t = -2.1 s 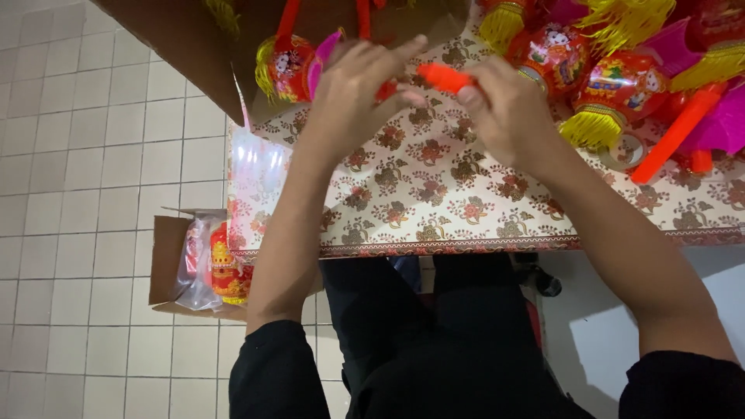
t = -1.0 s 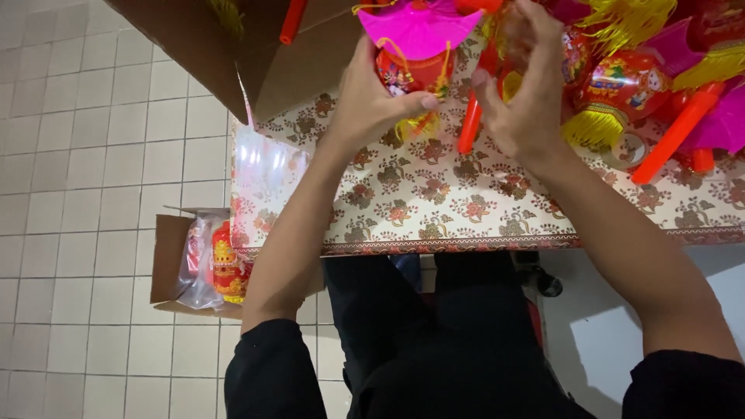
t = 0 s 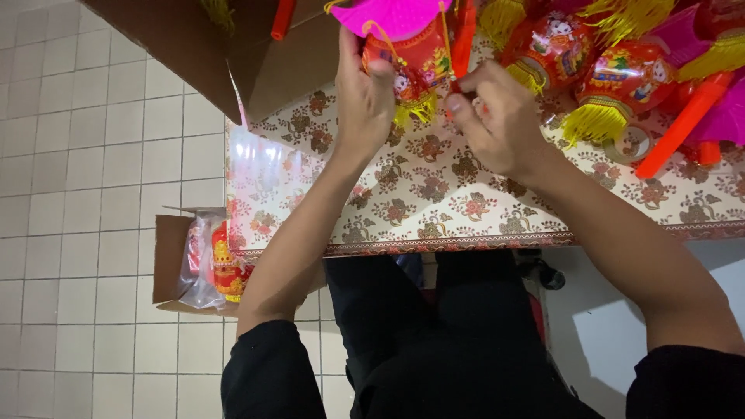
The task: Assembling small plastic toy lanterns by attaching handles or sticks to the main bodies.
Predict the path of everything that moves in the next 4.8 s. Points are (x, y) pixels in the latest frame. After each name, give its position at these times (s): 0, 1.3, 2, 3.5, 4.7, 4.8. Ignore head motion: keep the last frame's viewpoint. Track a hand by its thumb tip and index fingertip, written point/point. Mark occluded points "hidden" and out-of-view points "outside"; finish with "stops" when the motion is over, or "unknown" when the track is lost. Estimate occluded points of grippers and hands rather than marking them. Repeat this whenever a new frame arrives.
red toy lantern with pink roof and handle: (407, 52) (406, 67) (380, 80) (415, 103) (513, 72) (511, 70)
left hand: (377, 70)/outside (346, 75)/(393, 55) (306, 85)/(338, 34) (359, 65)/(381, 71) (451, 73)/(454, 69) (444, 75)/(447, 78)
right hand: (452, 97)/(461, 106) (483, 78)/(495, 57) (500, 169)/(506, 149) (488, 73)/(484, 81) (603, 88)/(544, 29) (604, 86)/(550, 27)

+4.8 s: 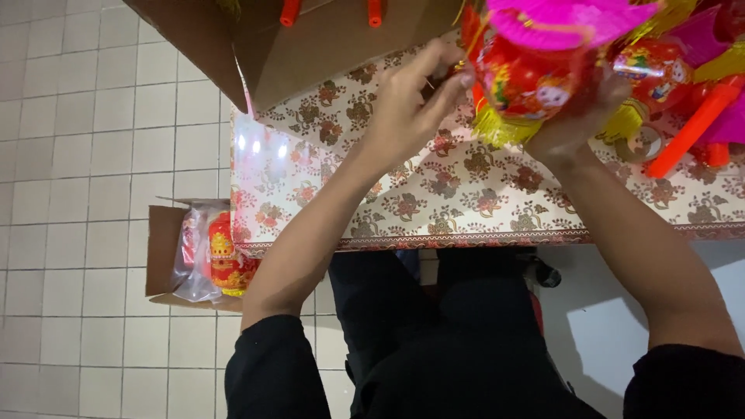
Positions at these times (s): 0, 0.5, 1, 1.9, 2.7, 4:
red toy lantern with pink roof and handle: (530, 70) (583, 63) (522, 96) (582, 71) (572, 80) (540, 32)
left hand: (462, 72)/(465, 76) (471, 95)/(462, 114) (447, 73)/(460, 65) (455, 81)/(446, 87) (468, 91)/(468, 55) (464, 40)/outside
right hand: (623, 89)/(569, 28) (672, 84)/(607, 1) (605, 112)/(548, 84) (667, 90)/outside (644, 126)/(593, 62) (567, 51)/(634, 6)

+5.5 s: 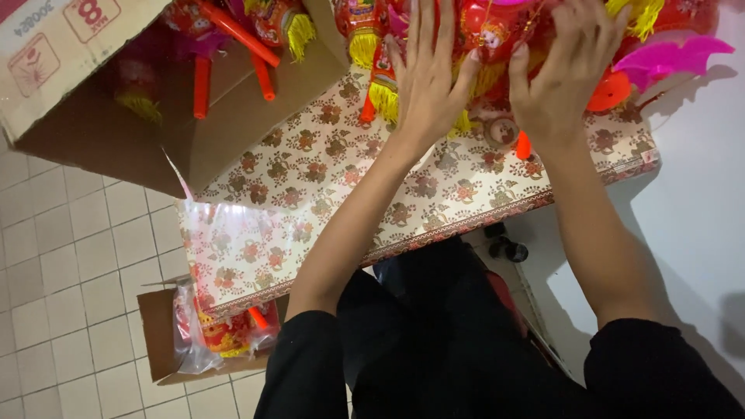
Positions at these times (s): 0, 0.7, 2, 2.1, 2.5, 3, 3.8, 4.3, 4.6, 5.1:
red toy lantern with pink roof and handle: (495, 26) (488, 32) (473, 32) (472, 26) (473, 27) (461, 47) (470, 27) (457, 36) (451, 48) (451, 48)
small red toy lantern with yellow tassel: (275, 19) (275, 19) (275, 19) (275, 19) (275, 19) (275, 19) (287, 64) (274, 68) (263, 75) (262, 123)
left hand: (474, 51)/outside (464, 49)/(408, 2) (298, 82)/(300, 71) (292, 77)/(285, 65) (270, 71)/(235, 54) (233, 85)/(247, 81) (267, 147)/(258, 110) (236, 113)/(259, 120) (244, 109)/(281, 102) (212, 105)/(242, 106)
right hand: (524, 39)/(549, 11) (499, 62)/(519, 39) (457, 46)/(453, 8) (455, 46)/outside (464, 49)/outside (448, 60)/(454, 13) (469, 53)/(458, 22) (462, 78)/(455, 53) (336, 146)/(322, 124) (268, 94)/(270, 79)

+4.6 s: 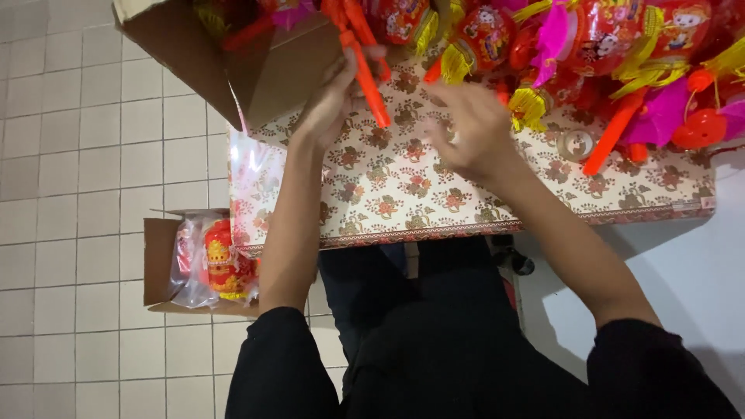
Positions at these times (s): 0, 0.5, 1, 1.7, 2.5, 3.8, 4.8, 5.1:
red toy lantern with pink roof and handle: hidden (264, 18) (249, 16) (318, 46) (285, 24) (405, 10) (379, 69) (331, 61)
small red toy lantern with yellow tassel: (399, 19) (405, 67) stops
left hand: (350, 51)/(384, 55) (312, 39)/(336, 50) (333, 71)/(287, 3) (361, 74)/(307, 20) (267, 55)/(289, 7) (319, 77)/(332, 8) (371, 122)/(338, 13) (298, 56)/(315, 37)
right hand: (431, 114)/(424, 88) (388, 42)/(384, 27) (399, 22)/outside (438, 25)/outside (431, 55)/(437, 43) (429, 29)/(435, 25) (454, 90)/(451, 97) (441, 114)/(451, 103)

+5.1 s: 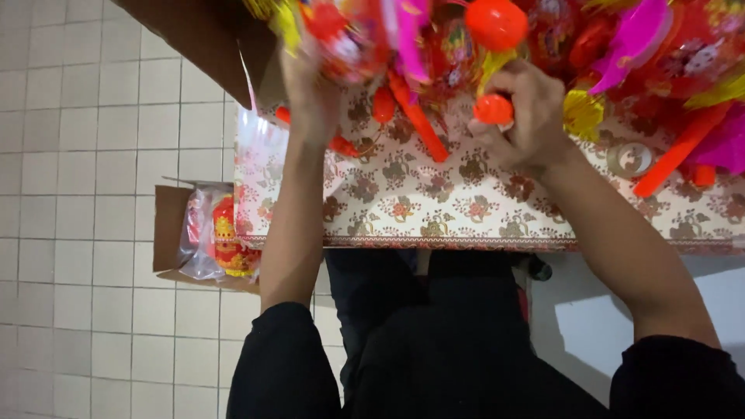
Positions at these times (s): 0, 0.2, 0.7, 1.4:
red toy lantern with pink roof and handle: (352, 41) (321, 42) (346, 68) (377, 64)
left hand: (312, 34)/(335, 10) (268, 40)/outside (304, 36)/(316, 14) unknown
right hand: (476, 114)/(488, 100) (458, 130)/(463, 113) (486, 87)/(483, 79) (492, 74)/(479, 98)

